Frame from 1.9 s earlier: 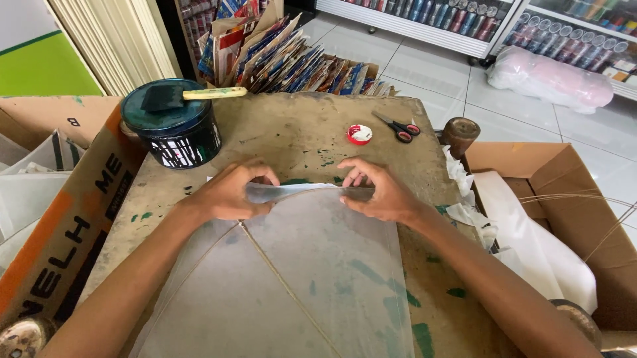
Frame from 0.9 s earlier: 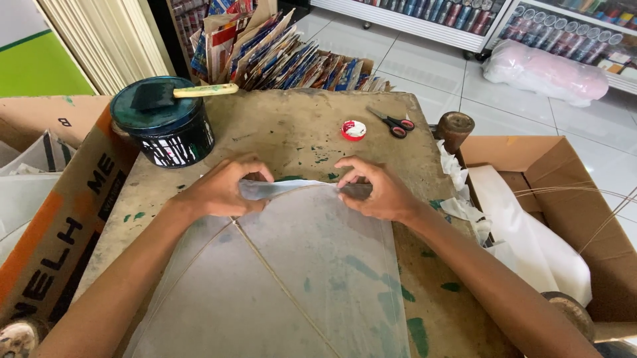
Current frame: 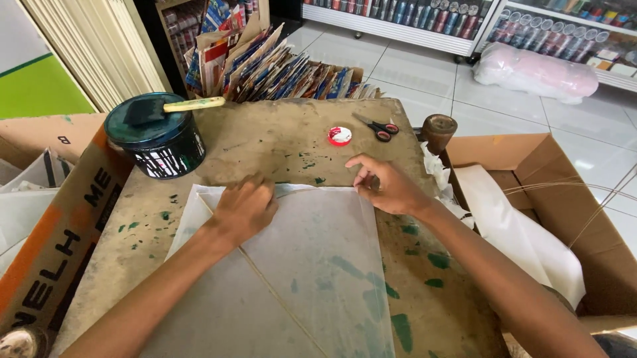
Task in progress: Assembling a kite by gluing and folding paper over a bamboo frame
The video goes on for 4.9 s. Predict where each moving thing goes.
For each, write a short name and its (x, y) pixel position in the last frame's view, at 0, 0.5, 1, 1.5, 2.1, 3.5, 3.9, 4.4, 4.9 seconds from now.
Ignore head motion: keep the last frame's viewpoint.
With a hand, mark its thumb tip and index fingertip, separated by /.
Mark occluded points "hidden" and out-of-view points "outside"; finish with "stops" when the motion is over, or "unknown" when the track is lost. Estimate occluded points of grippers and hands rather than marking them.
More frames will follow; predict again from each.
white paper kite with bamboo frame: (279, 278) (274, 272) (264, 274) (245, 293) (213, 291) (293, 150) (295, 140) (304, 113) (311, 120)
left hand: (273, 197)/(267, 201) (259, 193)/(256, 193) (250, 176)/(250, 178) (318, 197)/(347, 151) (234, 308)/(272, 290) (438, 127)/(479, 129) (345, 179)/(375, 135) (279, 209)/(283, 178) (227, 217)/(199, 167)
right hand: (359, 188)/(346, 165) (364, 180)/(350, 148) (353, 157)/(342, 112) (336, 118)/(318, 82) (325, 132)/(325, 79) (390, 234)/(400, 176) (409, 177)/(417, 112) (380, 206)/(389, 170) (378, 207)/(387, 171)

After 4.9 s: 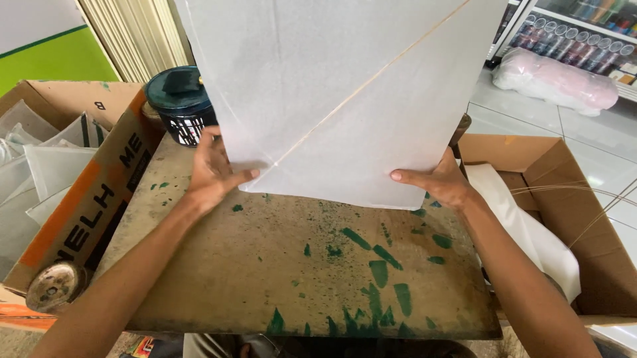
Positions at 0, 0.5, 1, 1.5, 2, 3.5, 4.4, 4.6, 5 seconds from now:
white paper kite with bamboo frame: (338, 94) (339, 91) (323, 96) (317, 100) (321, 111) (322, 186) (323, 209) (324, 205) (323, 200)
left hand: (255, 177)/(233, 129) (255, 188)/(254, 172) (244, 195)/(245, 178) (247, 206)/(247, 186) (250, 209)/(252, 185) (236, 263)/(227, 177) (316, 331)/(338, 275) (317, 337)/(335, 276) (304, 332)/(325, 275)
right hand: (392, 182)/(403, 149) (393, 185)/(403, 153) (391, 201)/(395, 164) (394, 205)/(400, 168) (395, 211)/(405, 167) (397, 270)/(433, 188) (359, 307)/(350, 256) (357, 311)/(347, 263) (353, 315)/(342, 267)

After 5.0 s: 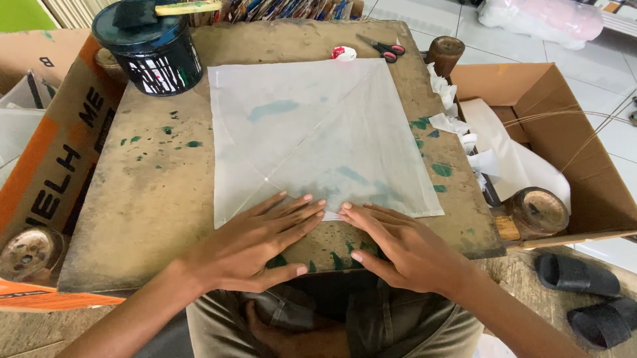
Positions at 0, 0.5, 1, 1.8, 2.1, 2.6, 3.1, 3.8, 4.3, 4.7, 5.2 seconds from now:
white paper kite with bamboo frame: (314, 135) (306, 135) (300, 138) (295, 140) (295, 139) (300, 139) (306, 136) (317, 138) (322, 133) (323, 137) (313, 141)
left hand: (308, 272)/(324, 216) (248, 261)/(267, 214) (212, 254)/(236, 222) (193, 255)/(217, 219) (193, 259)/(219, 218) (202, 264)/(218, 233) (231, 255)/(242, 230) (299, 259)/(318, 230) (317, 253)/(329, 231) (335, 240)/(351, 220) (292, 150)/(292, 146)
right hand: (356, 250)/(342, 203) (331, 232)/(322, 195) (317, 215)/(305, 188) (254, 250)/(228, 224) (248, 253)/(215, 222) (259, 249)/(228, 215) (300, 249)/(267, 214) (369, 252)/(341, 209) (397, 244)/(378, 194) (405, 224)/(390, 185) (365, 125)/(354, 106)

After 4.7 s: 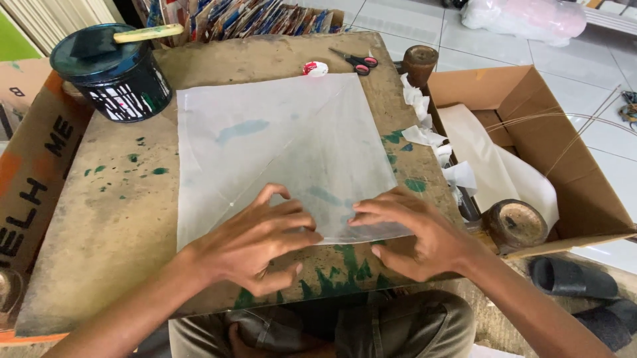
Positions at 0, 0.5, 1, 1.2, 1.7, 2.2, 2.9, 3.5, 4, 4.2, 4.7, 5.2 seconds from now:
white paper kite with bamboo frame: (285, 160) (282, 162) (285, 171) (282, 171) (279, 174) (289, 169) (314, 134) (570, 21) (391, 80) (260, 125) (244, 169) (256, 202)
left hand: (300, 268)/(319, 245) (261, 172)/(260, 168) (276, 119)/(267, 132) (281, 112)/(269, 123) (266, 103)/(269, 104) (297, 121)/(297, 113) (402, 41)/(400, 14) unknown
right hand: (373, 248)/(354, 208) (335, 142)/(323, 123) (339, 79)/(330, 58) (339, 75)/(328, 52) (344, 71)/(334, 44) (362, 61)/(363, 31) outside unknown

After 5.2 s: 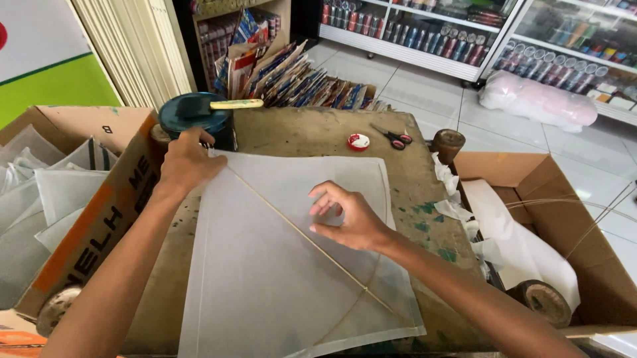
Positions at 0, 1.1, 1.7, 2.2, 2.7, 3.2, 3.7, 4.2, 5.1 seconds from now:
white paper kite with bamboo frame: (297, 249) (292, 247) (291, 240) (293, 237) (293, 237) (295, 237) (299, 233) (294, 237) (293, 238)
left hand: (220, 160)/(212, 144) (358, 183)/(357, 177) (361, 175)/(360, 170) (363, 176)/(363, 173) (361, 178)/(362, 174) (366, 184)/(365, 180) (380, 200)/(371, 179) (375, 199)/(372, 177) (370, 196)/(371, 176)
right hand: (314, 227)/(310, 196) (375, 169)/(376, 155) (368, 165)/(367, 145) (376, 153)/(377, 141) (375, 147)/(359, 141) (375, 148)/(359, 138) (388, 171)/(373, 159) (383, 175)/(370, 160) (381, 175)/(367, 164)

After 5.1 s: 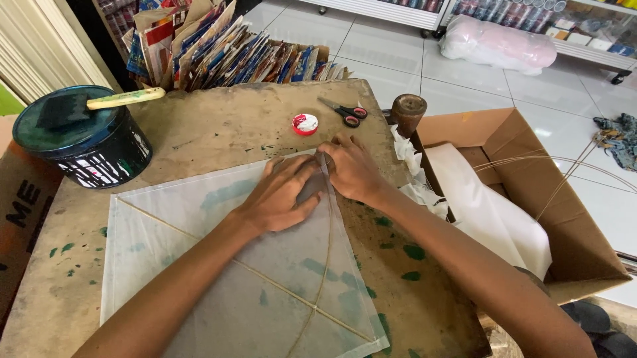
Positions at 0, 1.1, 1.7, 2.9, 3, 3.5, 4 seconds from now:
left hand: (322, 194)/(322, 168) (308, 194)/(314, 164) (316, 195)/(316, 169) (334, 214)/(320, 169) stops
right hand: (335, 162)/(319, 150) (338, 175)/(323, 161) (340, 185)/(323, 168) (337, 194)/(321, 174) (336, 201)/(323, 177) (345, 203)/(328, 188) (349, 177)/(329, 155)

